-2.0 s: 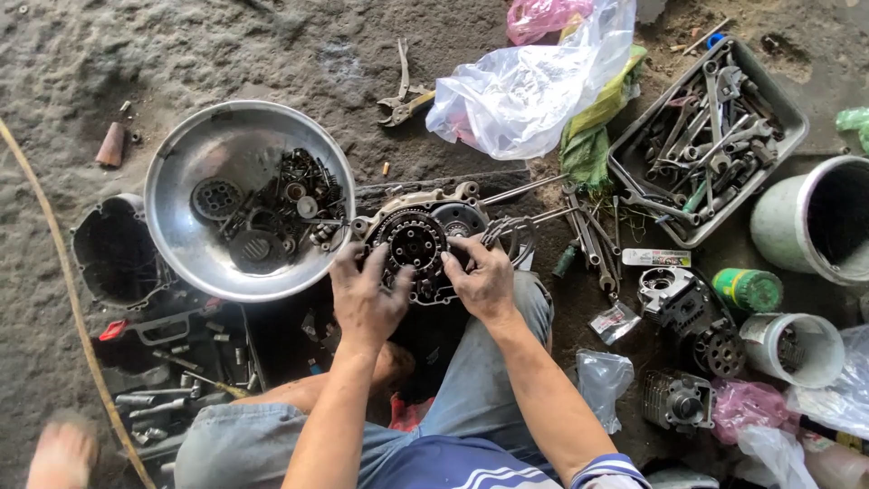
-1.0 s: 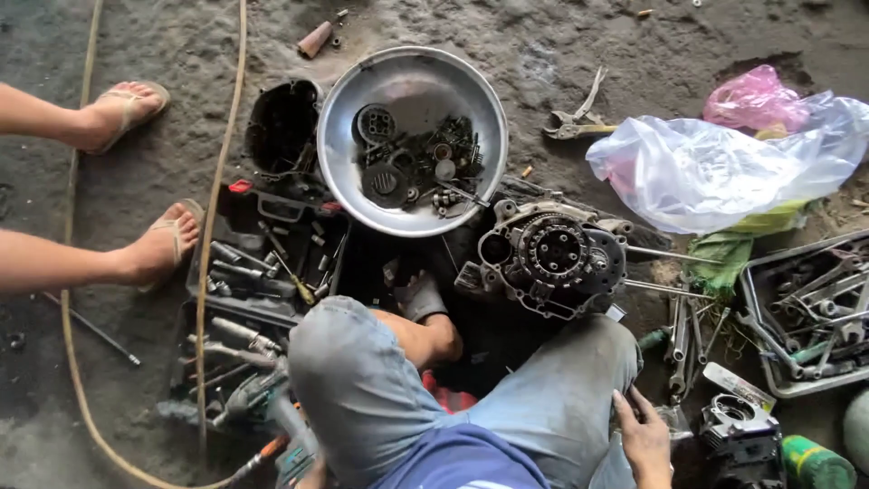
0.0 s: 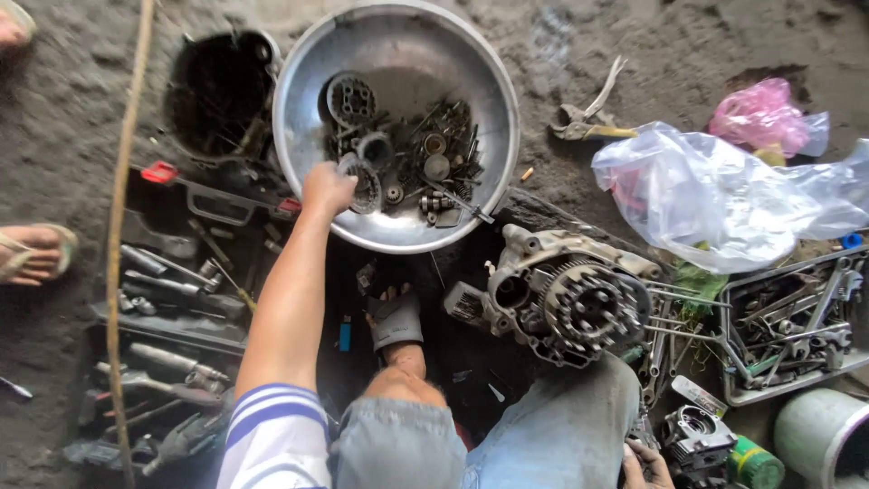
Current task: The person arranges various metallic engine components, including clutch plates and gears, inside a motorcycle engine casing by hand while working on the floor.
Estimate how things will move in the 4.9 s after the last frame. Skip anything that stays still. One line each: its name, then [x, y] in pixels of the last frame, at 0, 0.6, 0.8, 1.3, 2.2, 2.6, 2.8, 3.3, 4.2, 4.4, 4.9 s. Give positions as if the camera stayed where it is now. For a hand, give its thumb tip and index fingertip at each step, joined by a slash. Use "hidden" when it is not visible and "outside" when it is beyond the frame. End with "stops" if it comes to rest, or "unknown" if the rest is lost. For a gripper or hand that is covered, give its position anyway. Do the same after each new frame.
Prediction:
stack of dark clutch friction plates: [358, 183] [284, 234] [331, 326] outside outside outside outside outside stops
bunch of steel clutch plates: [642, 437] outside outside [497, 430] [526, 407] [505, 442] [506, 440] [552, 460] [671, 467] [703, 460] [753, 446]
dark toothed clutch friction ring: hidden hidden hidden hidden hidden [288, 482] [329, 488] outside outside [646, 481] [600, 330]
left hand: [354, 179]/[344, 182] [291, 212]/[286, 229] outside outside [365, 464]/[374, 455] outside outside outside outside outside [606, 375]/[605, 366]
right hand: [625, 446]/[627, 443] outside outside [446, 480]/[462, 445] [558, 412]/[552, 395] [462, 476]/[472, 443] [442, 482]/[453, 442] [582, 468]/[547, 448] [659, 479]/[637, 488] [697, 462]/[676, 483] [731, 446]/[722, 424]

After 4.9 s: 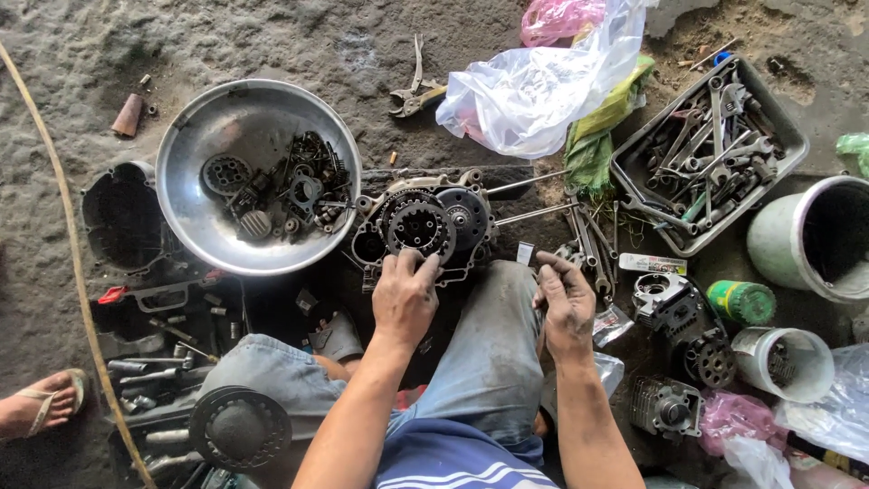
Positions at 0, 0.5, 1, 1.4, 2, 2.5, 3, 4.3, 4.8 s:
bunch of steel clutch plates: [566, 261] [546, 278] [540, 281] [519, 243] [484, 211] [503, 226] [468, 273] [483, 231] [482, 230]
thin steel clutch plate: hidden hidden hidden hidden hidden hidden [459, 275] [416, 225] [417, 226]
left hand: [438, 266]/[436, 260] [427, 254]/[425, 250] [424, 255]/[424, 251] [414, 255]/[417, 252] [414, 256]/[418, 250] [415, 255]/[401, 240] [436, 270]/[427, 269] [389, 225]/[383, 224] [387, 229]/[382, 232]
right hand: [547, 269]/[542, 257] [528, 287]/[523, 277] [519, 293]/[512, 284] [471, 250]/[477, 240] [441, 223]/[449, 212] [486, 234]/[491, 201] [500, 257]/[494, 231] [445, 233]/[455, 220] [447, 236]/[459, 216]

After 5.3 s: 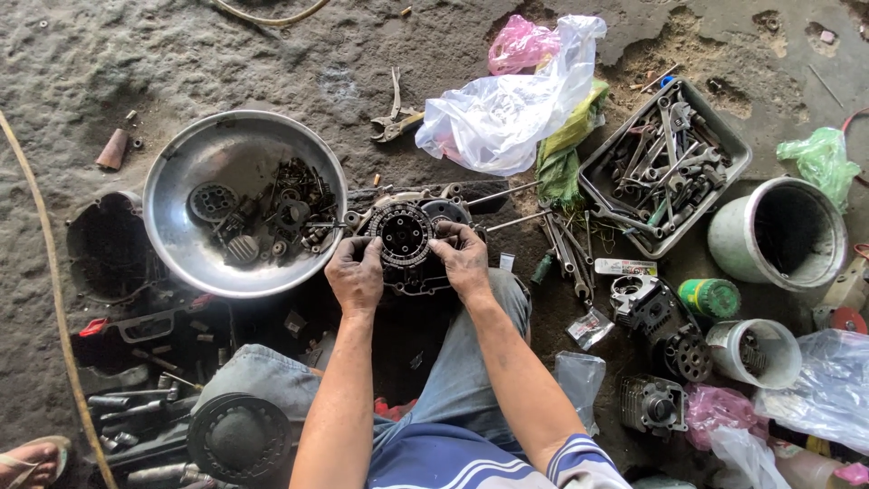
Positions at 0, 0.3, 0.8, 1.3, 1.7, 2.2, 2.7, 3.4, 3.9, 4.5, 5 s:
stack of dark clutch friction plates: [239, 439] [239, 439] [239, 439] [254, 429] [254, 422] [246, 423] hidden hidden hidden hidden hidden
bunch of steel clutch plates: [463, 234] [464, 235] [474, 261] [314, 362] [309, 350] [313, 345] [487, 264] [471, 217] [468, 215] [470, 206] [468, 207]
dark toothed clutch friction ring: hidden hidden hidden [251, 427] [251, 420] [211, 445] [239, 334] [395, 231] stops
left hand: [376, 235]/[372, 239] [376, 237]/[367, 242] [438, 292]/[431, 289] [227, 442]/[207, 438] [207, 438]/[205, 451] [156, 470]/[161, 461] [185, 325]/[182, 318] [365, 227]/[368, 235] [374, 231]/[373, 234] [375, 239]/[365, 231] [376, 230]/[367, 232]
right hand: [432, 241]/[441, 226] [434, 240]/[443, 225] [488, 255]/[483, 235] [286, 425]/[288, 401] [286, 404]/[285, 381] [284, 402]/[281, 383] [441, 287]/[444, 267] [438, 236]/[440, 224] [428, 227]/[436, 216] [424, 216]/[433, 206] [425, 217]/[431, 206]

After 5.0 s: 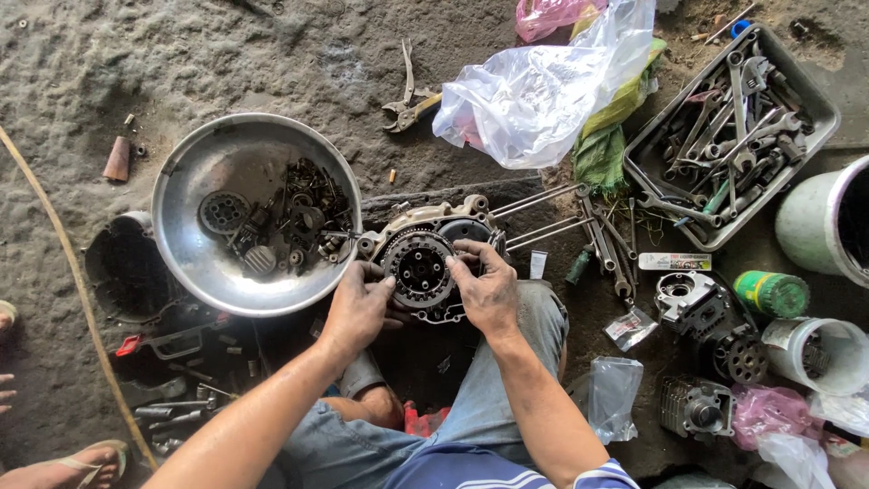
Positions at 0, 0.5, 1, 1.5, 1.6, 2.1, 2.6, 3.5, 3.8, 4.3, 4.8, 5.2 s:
bunch of steel clutch plates: [497, 246] [501, 245] [477, 395] [484, 383] [506, 370] [499, 279] [495, 274] [510, 300] [490, 263] [485, 262] [477, 314] [349, 406]
thin steel clutch plate: hidden hidden hidden hidden [481, 378] [422, 273] stops
left hand: [394, 276]/[384, 272] [392, 278]/[375, 276] [428, 425]/[412, 387] [448, 382]/[442, 377] [448, 374]/[445, 372] [403, 277]/[398, 283] [400, 279]/[378, 288] outside outside outside outside outside/[200, 487]
right hand: [448, 259]/[454, 245] [451, 263]/[460, 244] [535, 379]/[504, 341] [521, 368]/[500, 336] [535, 345]/[526, 321] [453, 284]/[463, 265] [456, 282]/[464, 264] [451, 312]/[465, 285] [413, 292]/[439, 245] [411, 291]/[444, 233] [453, 329]/[476, 289] [332, 486]/[323, 440]

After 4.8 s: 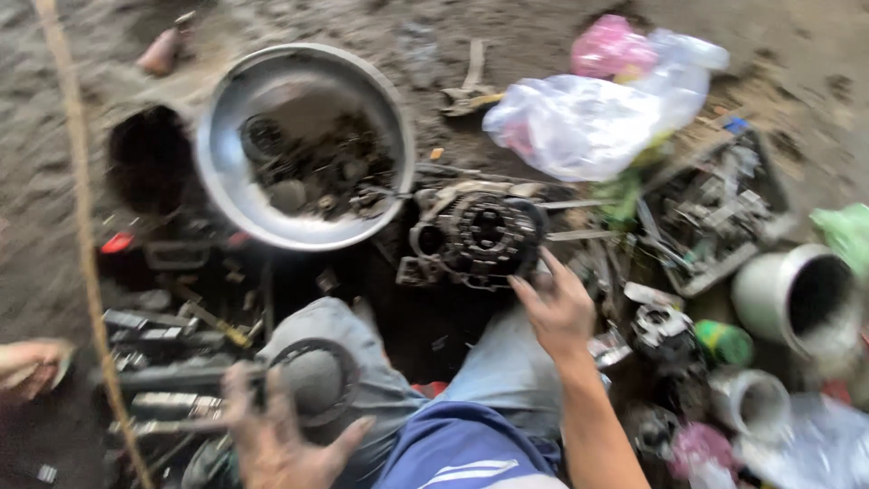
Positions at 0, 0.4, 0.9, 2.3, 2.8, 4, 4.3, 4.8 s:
stack of dark clutch friction plates: [311, 382] [320, 378] [347, 393] hidden hidden hidden hidden hidden
bunch of steel clutch plates: [540, 272] [421, 320] [412, 327] [455, 333] [454, 332] [452, 329] stops
small finned metal cover: [287, 196] [287, 196] [287, 196] [287, 196] [299, 205] hidden hidden [269, 193]
dark cylinder gasket: hidden [349, 171] [349, 171] [349, 171] [349, 171] [334, 99] [330, 80] [321, 83]
left hand: [368, 427]/[275, 375] [362, 390]/[278, 356] [215, 293]/[199, 277] [298, 162]/[301, 144] [308, 203]/[303, 210] [316, 112]/[328, 102] [313, 71]/[305, 44] [306, 213]/[309, 207]
right hand: [515, 281]/[544, 250] [394, 390]/[386, 349] [398, 380]/[395, 363] [449, 356]/[444, 351] [447, 352]/[444, 351] [441, 345]/[441, 347] stops

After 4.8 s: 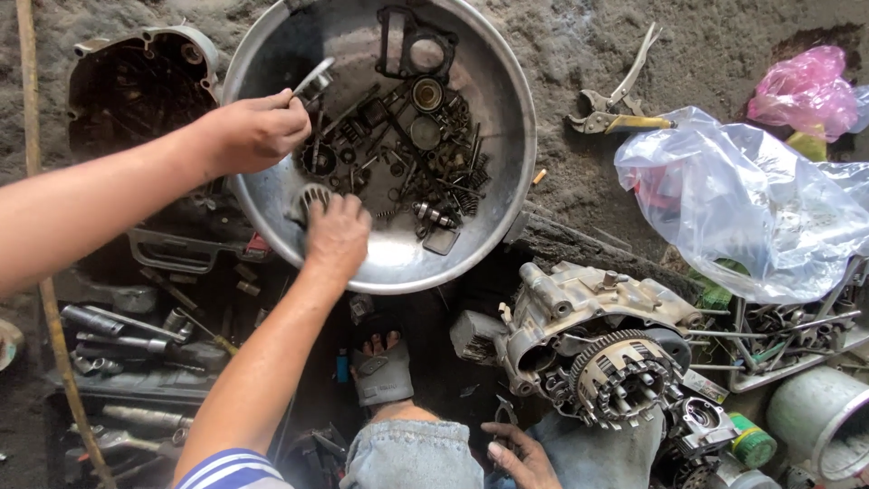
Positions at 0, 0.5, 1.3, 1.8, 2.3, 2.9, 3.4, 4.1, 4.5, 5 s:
bunch of steel clutch plates: [505, 414] [507, 416] [506, 414] [521, 436] [538, 461] [587, 461] [600, 465] [598, 471] stops
small finned metal cover: [314, 204] [278, 166] [287, 172] stops
left hand: [355, 232]/[358, 217] [328, 204]/[327, 200] [403, 195]/[411, 196] [433, 216]/[431, 209] [672, 382]/[700, 383] [661, 377]/[695, 370] [682, 387]/[708, 380] [637, 350]/[681, 353] [652, 366]/[698, 370] [661, 375]/[694, 367]
right hand: [492, 444]/[482, 430] [495, 444]/[485, 428] [493, 442]/[484, 427] [494, 446]/[484, 428] [558, 442]/[531, 439] [617, 410]/[573, 439] [627, 411]/[582, 442] stops

